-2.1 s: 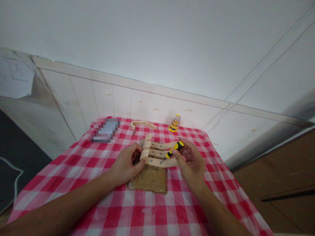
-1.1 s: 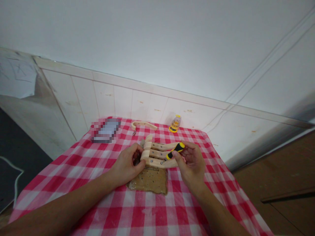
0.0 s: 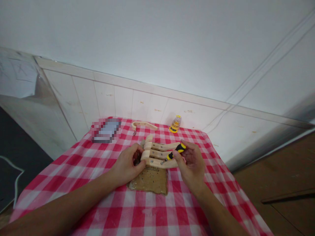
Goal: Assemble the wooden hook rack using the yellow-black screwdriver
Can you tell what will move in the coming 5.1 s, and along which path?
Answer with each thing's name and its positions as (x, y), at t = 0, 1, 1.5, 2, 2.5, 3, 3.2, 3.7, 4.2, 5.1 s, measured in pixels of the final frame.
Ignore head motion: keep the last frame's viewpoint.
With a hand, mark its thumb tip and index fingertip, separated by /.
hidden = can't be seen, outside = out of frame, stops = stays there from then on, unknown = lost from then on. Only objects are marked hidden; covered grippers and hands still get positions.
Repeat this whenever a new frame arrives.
left hand: (145, 160)/(143, 156) (151, 154)/(144, 156) (169, 113)/(164, 126) (145, 141)/(142, 149) (148, 159)/(145, 156) (148, 159)/(147, 155) (147, 158)/(146, 155) (146, 159)/(146, 156) (148, 158)/(146, 155) (149, 158)/(145, 156)

